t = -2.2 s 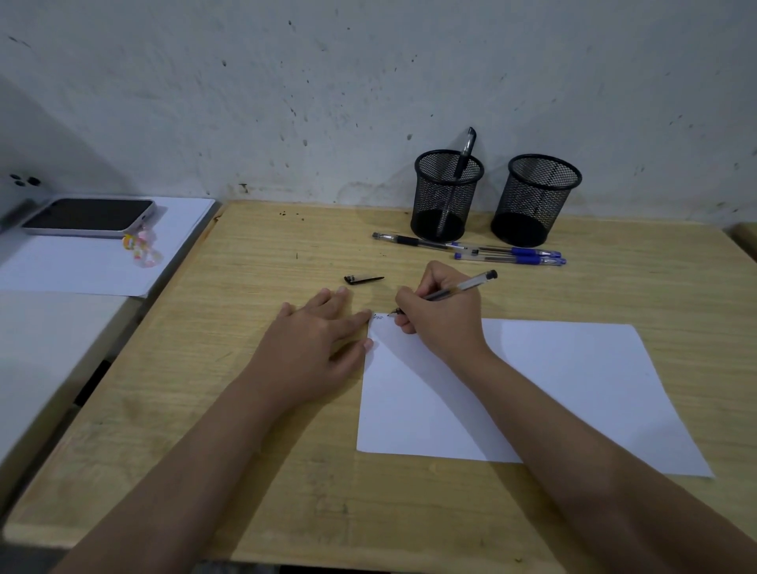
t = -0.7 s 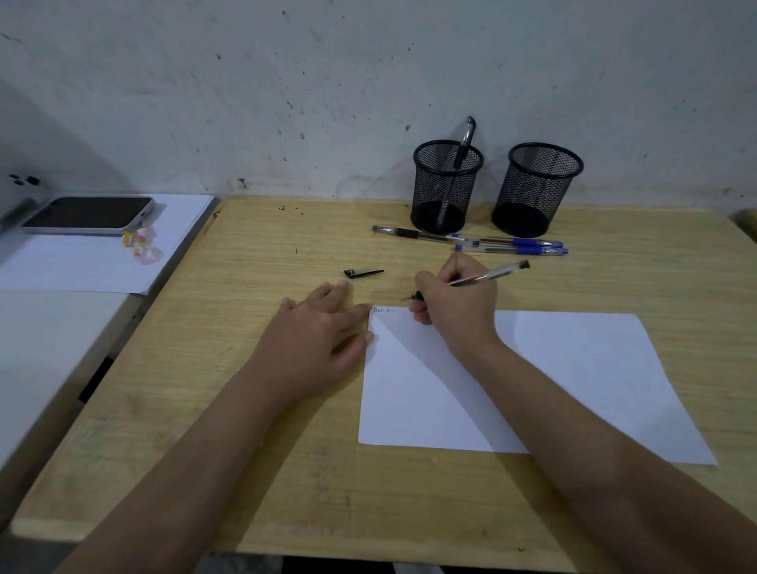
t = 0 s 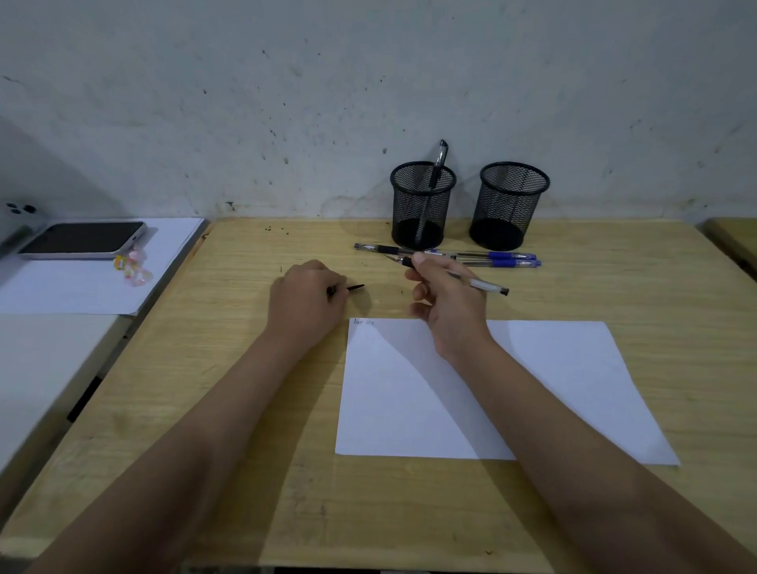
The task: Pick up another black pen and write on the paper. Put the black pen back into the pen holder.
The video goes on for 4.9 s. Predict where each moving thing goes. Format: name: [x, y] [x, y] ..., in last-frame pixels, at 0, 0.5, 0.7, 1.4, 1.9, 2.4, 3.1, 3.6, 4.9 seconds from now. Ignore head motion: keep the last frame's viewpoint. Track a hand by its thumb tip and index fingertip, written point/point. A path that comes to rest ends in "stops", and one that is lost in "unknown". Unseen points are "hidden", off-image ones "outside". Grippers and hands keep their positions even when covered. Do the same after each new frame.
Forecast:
black gel pen: [450, 275] [468, 252] [482, 254] [499, 230] [496, 241] [467, 186] [473, 101] [446, 176] [436, 185]
black pen cap: [345, 288] [366, 255] [376, 257] [413, 248] [418, 256] [414, 220] [482, 51] [460, 148] [454, 147]
black pen cap: [365, 246] hidden hidden hidden hidden hidden hidden hidden [348, 266]
left hand: [341, 285]/[344, 280] [366, 258]/[366, 244] [377, 260]/[377, 244] [390, 254]/[402, 241] [374, 260]/[402, 247] [384, 236]/[395, 217] [418, 182]/[392, 157] [422, 186]/[392, 176] [347, 276]/[332, 239]
right hand: [410, 255]/[411, 258] [429, 249]/[421, 248] [437, 251]/[428, 248] [447, 234]/[451, 235] [448, 242]/[450, 241] [442, 202]/[446, 237] [462, 115]/[506, 11] [447, 152]/[469, 121] [415, 240]/[414, 230]

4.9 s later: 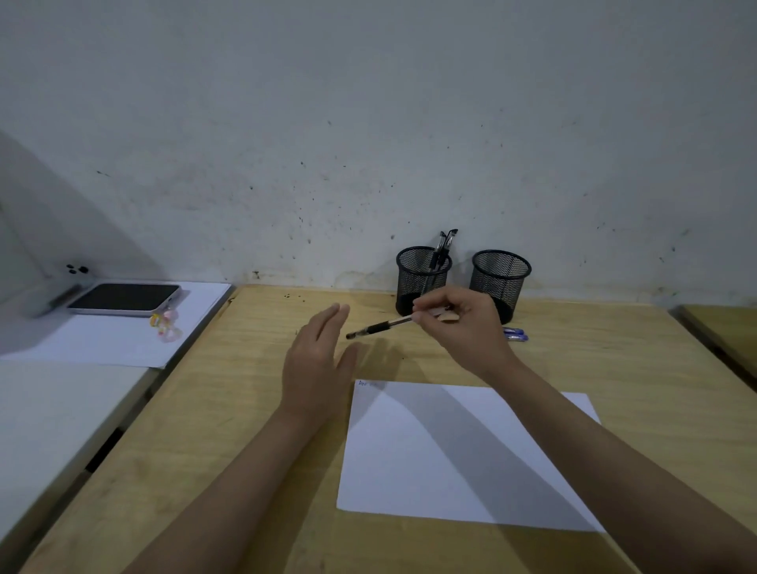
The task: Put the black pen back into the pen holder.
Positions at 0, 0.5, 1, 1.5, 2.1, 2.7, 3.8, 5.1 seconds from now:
black gel pen with label: [400, 321] [438, 317] [487, 312] [442, 350] [431, 358] [436, 358] [432, 357] [445, 353]
black pen cap: [358, 334] [388, 338] [353, 368] stops
left hand: [356, 342]/[345, 309] [380, 339]/[383, 323] [344, 357]/[346, 352] [368, 400]/[359, 379] [362, 420]/[357, 386] [363, 428]/[356, 377] [366, 425]/[357, 376] [350, 365]/[345, 342]
right hand: [416, 314]/[415, 306] [412, 317]/[407, 326] [455, 311]/[449, 315] [404, 357]/[406, 360] [388, 365]/[401, 371] [394, 362]/[411, 372] [394, 364]/[406, 370] [402, 334]/[416, 353]

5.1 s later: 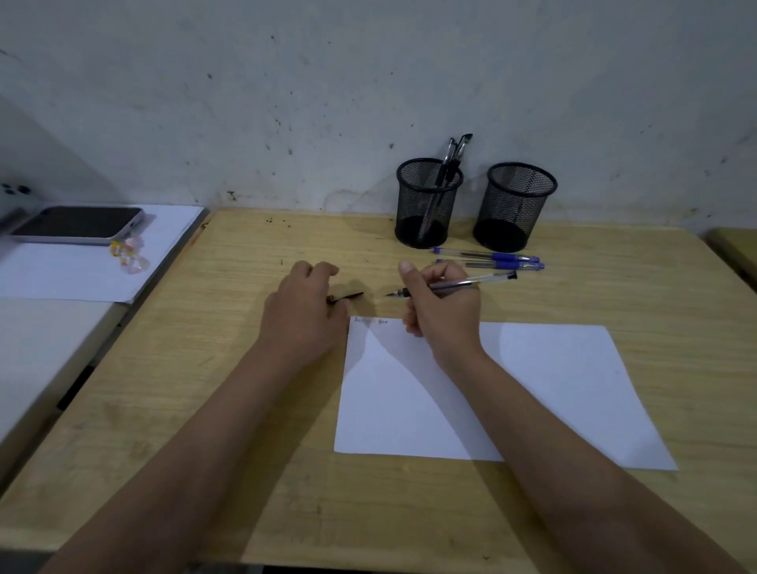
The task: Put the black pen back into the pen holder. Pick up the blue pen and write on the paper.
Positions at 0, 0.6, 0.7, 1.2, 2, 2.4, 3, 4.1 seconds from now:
black gel pen with label: [453, 284] [449, 284] [448, 285] [446, 275] [474, 210] [474, 191] [457, 155] [442, 193]
black pen cap: [344, 297] [365, 274] [366, 272] [370, 272] [394, 231] [432, 192] [477, 110] hidden
left hand: [344, 299]/[337, 272] [359, 278]/[362, 266] [360, 277]/[365, 262] [371, 277]/[378, 263] [386, 236]/[394, 224] [436, 196]/[441, 179] [434, 181]/[410, 192] [404, 330]/[372, 261]
right hand: [404, 263]/[419, 285] [399, 276]/[404, 276] [396, 278]/[401, 276] [397, 279]/[401, 259] [413, 229]/[419, 239] [473, 191]/[468, 179] [459, 131]/[483, 92] [517, 269]/[502, 264]

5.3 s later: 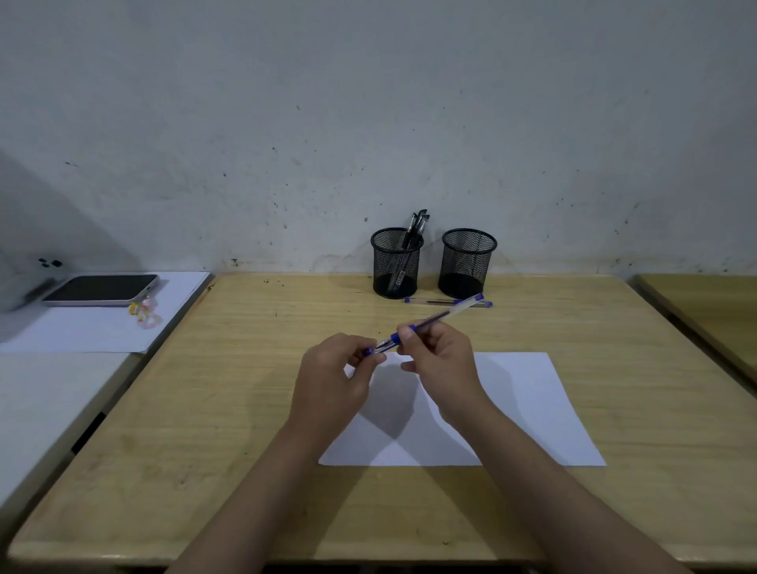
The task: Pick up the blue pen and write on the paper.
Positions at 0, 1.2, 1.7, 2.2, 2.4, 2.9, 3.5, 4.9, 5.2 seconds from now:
blue gel pen: [426, 323] [462, 286] [426, 312] [413, 329] [413, 330] [412, 330] [412, 328] [429, 330] [415, 321]
blue pen cap: [377, 349] [323, 336] [331, 340] [326, 340] [326, 340] [326, 340] [326, 340] [333, 339] [337, 328]
left hand: [383, 353]/[378, 343] [317, 335]/[313, 330] [342, 352]/[336, 346] [351, 401]/[341, 355] [348, 405]/[338, 354] [348, 401]/[339, 354] [349, 402]/[340, 356] [324, 338]/[322, 324] [327, 327]/[330, 325]
right hand: [400, 328]/[396, 331] [429, 289]/[433, 293] [395, 316]/[398, 318] [377, 327]/[391, 340] [377, 331]/[394, 341] [381, 337]/[393, 341] [380, 338]/[395, 340] [395, 316]/[405, 322] [386, 303]/[390, 316]

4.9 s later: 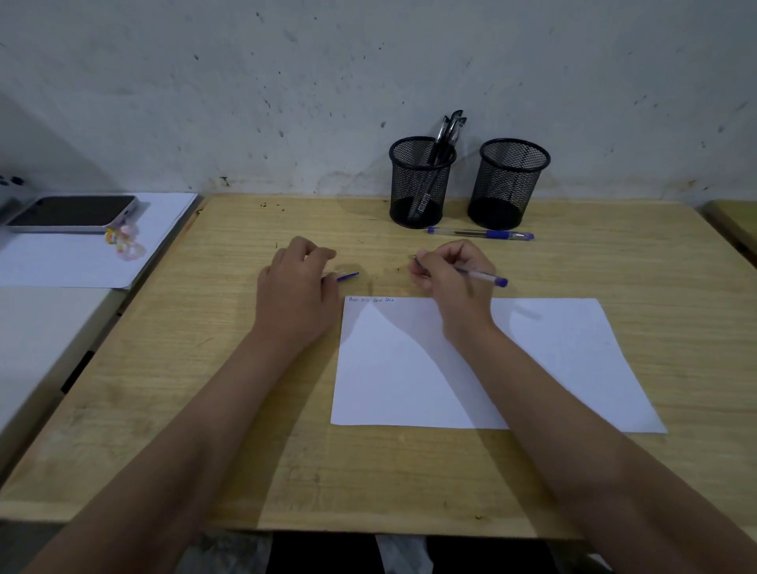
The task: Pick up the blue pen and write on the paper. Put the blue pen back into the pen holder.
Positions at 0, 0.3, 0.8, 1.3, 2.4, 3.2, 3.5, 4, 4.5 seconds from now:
blue gel pen: [461, 270] [445, 259] [439, 247] [455, 236] [541, 141] [513, 169] stops
blue pen cap: [343, 277] [348, 264] [366, 254] [372, 234] [567, 100] [540, 132] stops
blue gel pen: [479, 233] [479, 233] [479, 233] [479, 233] [479, 233] [472, 237] [458, 212] [425, 252] [422, 254]
blue pen cap: [522, 236] [522, 236] [522, 236] [522, 236] [522, 236] hidden hidden [374, 278] [376, 287]
left hand: [332, 276]/[330, 260] [336, 263]/[340, 261] [359, 254]/[369, 245] [354, 236]/[373, 227] [520, 161]/[496, 173] [433, 229]/[422, 204] [337, 292]/[316, 255] [376, 293]/[374, 271] [369, 294]/[370, 290]
right hand: [418, 251]/[431, 260] [409, 236]/[415, 252] [404, 228]/[405, 247] [411, 211]/[427, 233] [553, 120]/[566, 78] [504, 234]/[492, 225] [479, 232]/[479, 227] [398, 268]/[404, 266] [397, 265]/[393, 275]

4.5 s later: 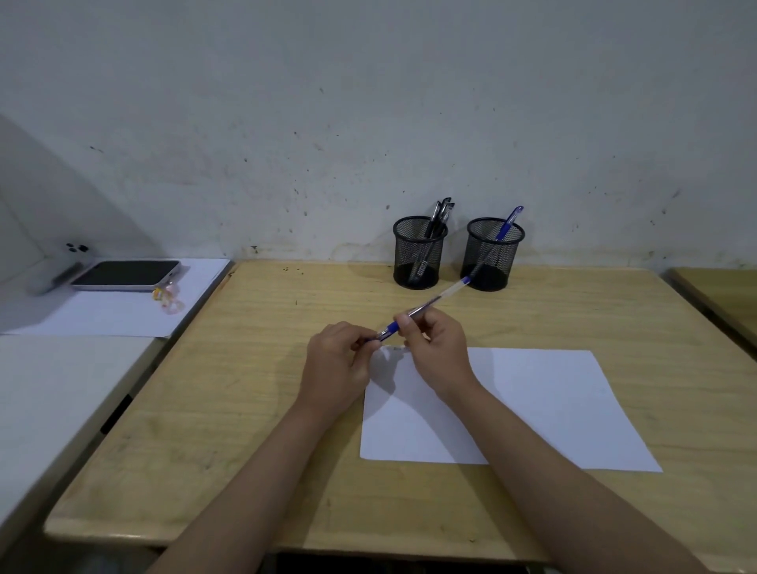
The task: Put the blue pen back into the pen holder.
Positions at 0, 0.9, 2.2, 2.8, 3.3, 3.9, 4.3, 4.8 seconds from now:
blue gel pen: [421, 309] [491, 265] [467, 325] [466, 323] [467, 323] [481, 323] [466, 321] [455, 322]
blue pen cap: [382, 336] [381, 324] [367, 328] [367, 328] [367, 328] [367, 328] [367, 328] [394, 315]
left hand: [376, 342]/[377, 338] [375, 326]/[374, 316] [387, 366]/[377, 346] [395, 369]/[376, 346] [394, 368]/[376, 345] [394, 367]/[376, 346] [360, 334]/[360, 320] [386, 319]/[391, 312]
right hand: [400, 317]/[397, 325] [456, 278]/[457, 289] [432, 328]/[448, 334] [433, 332]/[447, 333] [434, 330]/[449, 334] [445, 324]/[459, 329] [423, 306]/[435, 317] [428, 314]/[421, 312]

